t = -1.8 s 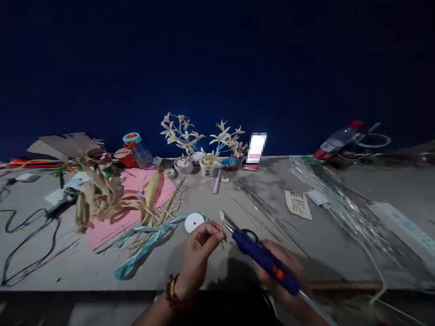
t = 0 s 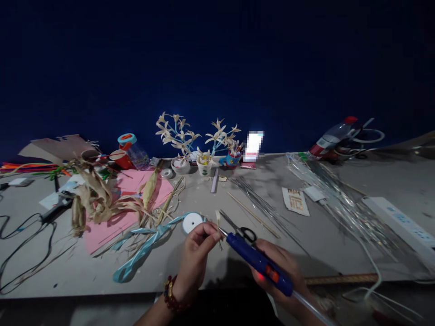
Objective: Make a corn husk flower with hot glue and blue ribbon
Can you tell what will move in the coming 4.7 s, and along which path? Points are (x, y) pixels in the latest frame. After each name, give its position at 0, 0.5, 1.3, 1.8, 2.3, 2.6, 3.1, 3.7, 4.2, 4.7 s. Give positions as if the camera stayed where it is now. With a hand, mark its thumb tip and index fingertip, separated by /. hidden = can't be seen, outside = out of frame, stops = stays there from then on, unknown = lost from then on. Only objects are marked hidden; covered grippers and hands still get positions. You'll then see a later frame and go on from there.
blue hot glue gun: (259, 263) (293, 227) (308, 237) stops
corn husk flower on a thin stem: (218, 226) (212, 223) (221, 229) (225, 238) (223, 233) (226, 232) (228, 233) (230, 234) stops
corn husk petal: hidden (219, 239) (229, 246) (232, 260) (240, 247) (239, 233) (236, 228) (239, 232) (239, 235) (240, 237)
left hand: (220, 233)/(216, 237) (212, 230)/(208, 235) (222, 237)/(217, 241) (223, 246)/(219, 248) (224, 242)/(220, 246) (227, 244)/(224, 246) (230, 241)/(224, 244) (232, 243)/(227, 246) stops
right hand: (254, 266)/(254, 255) (299, 237)/(295, 226) (239, 240)/(235, 247) (230, 260)/(224, 255) (239, 241)/(242, 244) (240, 232)/(239, 235) (239, 227)/(238, 231) (239, 229)/(239, 232) (238, 233)/(240, 234) (239, 233)/(239, 235)

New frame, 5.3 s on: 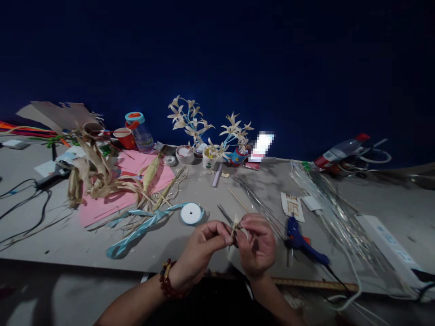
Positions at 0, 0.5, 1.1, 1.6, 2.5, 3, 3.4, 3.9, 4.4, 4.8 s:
corn husk flower on a thin stem: (234, 229) (233, 229) (234, 231) (233, 232) (234, 231) (227, 233) (213, 225) (213, 222) (198, 215) (190, 214)
corn husk petal: (243, 232) (243, 231) (241, 235) (241, 235) (240, 240) (226, 244) (207, 233) (207, 227) (192, 221) (184, 220)
left hand: (233, 239)/(228, 241) (233, 238)/(228, 242) (233, 240)/(228, 244) (233, 243)/(227, 245) (232, 242)/(227, 246) (227, 238)/(226, 241) (219, 233)/(217, 235) (218, 232)/(217, 235) (201, 223)/(200, 226) (194, 221)/(193, 226)
right hand: (241, 229)/(243, 228) (240, 226)/(242, 228) (241, 228)/(242, 231) (241, 230)/(242, 233) (239, 233)/(240, 235) (242, 236)/(243, 240) (225, 244)/(224, 241) (217, 240)/(221, 246) (227, 189)/(225, 189) (210, 169)/(213, 165)

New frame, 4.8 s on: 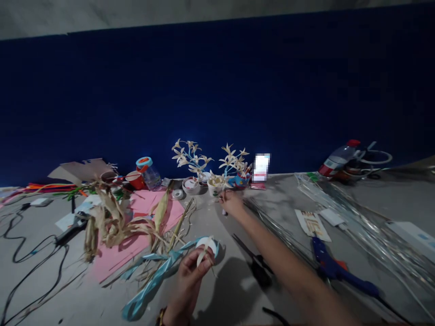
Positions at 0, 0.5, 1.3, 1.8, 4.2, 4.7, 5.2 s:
corn husk flower on a thin stem: (205, 252) (209, 247) (241, 271) (243, 274) (239, 253) (234, 255) (233, 255)
corn husk petal: (200, 259) (204, 256) (235, 280) (238, 287) (237, 256) (225, 257) (224, 257)
corn husk petal: hidden (242, 225) (262, 293) (255, 286) hidden hidden hidden
left hand: (210, 260)/(210, 265) (214, 256)/(214, 262) (245, 279)/(246, 284) (247, 281)/(246, 287) (242, 263)/(239, 266) (241, 269)/(240, 269) (239, 272)/(238, 271)
right hand: (218, 197)/(219, 192) (233, 220)/(233, 224) (265, 290)/(265, 304) (263, 295)/(263, 305) unknown

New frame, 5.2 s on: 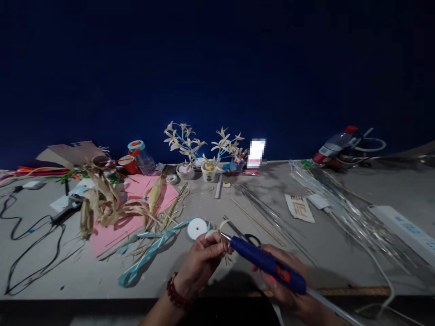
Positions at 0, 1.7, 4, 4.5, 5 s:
blue hot glue gun: hidden (269, 265) hidden (320, 226) (317, 233)

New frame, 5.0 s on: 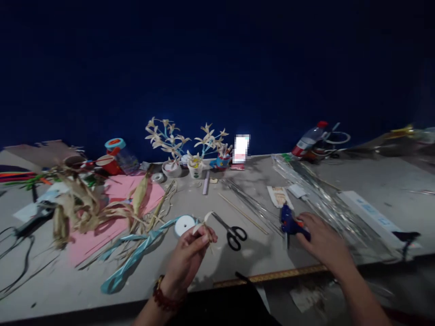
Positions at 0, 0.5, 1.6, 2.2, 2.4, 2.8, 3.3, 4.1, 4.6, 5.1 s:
corn husk flower on a thin stem: (206, 225) (205, 233) (207, 237) (211, 241) (211, 242) (212, 241) (211, 242) stops
corn husk petal: (197, 228) (195, 234) (198, 231) (201, 233) stops
corn husk petal: hidden (216, 254) (216, 257) (215, 252) (216, 249) (216, 246) (215, 246) (218, 236) stops
left hand: (208, 236)/(206, 241) (208, 244)/(207, 247) (209, 246)/(208, 246) (210, 249)/(212, 251) (212, 250)/(213, 252) (212, 249)/(213, 248) (211, 250)/(214, 251) (214, 250)/(216, 256) stops

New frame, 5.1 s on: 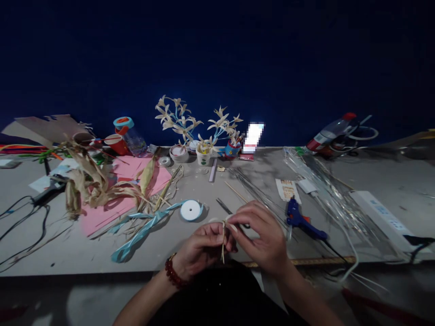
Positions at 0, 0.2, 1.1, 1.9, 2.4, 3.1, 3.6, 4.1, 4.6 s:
corn husk flower on a thin stem: (224, 229) (224, 230) (223, 227) (226, 224) (225, 225) (219, 222) (214, 218) (213, 212) (212, 217)
corn husk petal: (215, 220) (215, 221) (220, 237) (223, 234) (223, 235) (217, 232) (211, 228) (219, 218) (220, 215)
corn husk petal: (231, 225) (231, 226) (232, 222) (233, 222) (233, 220) (225, 216) (219, 212) (208, 203) (204, 213)
left hand: (227, 237)/(226, 244) (227, 237)/(226, 243) (223, 234)/(221, 235) (225, 231)/(224, 234) (223, 231)/(223, 232) (221, 227)/(221, 231) (217, 224)/(218, 225) (211, 219)/(211, 222) (210, 223)/(208, 226)
right hand: (234, 222)/(229, 226) (233, 223)/(228, 224) (232, 231)/(229, 233) (232, 232)/(228, 234) (233, 231)/(229, 229) (243, 234)/(236, 229) (241, 226)/(238, 235) (222, 229)/(219, 220) (220, 229)/(215, 229)

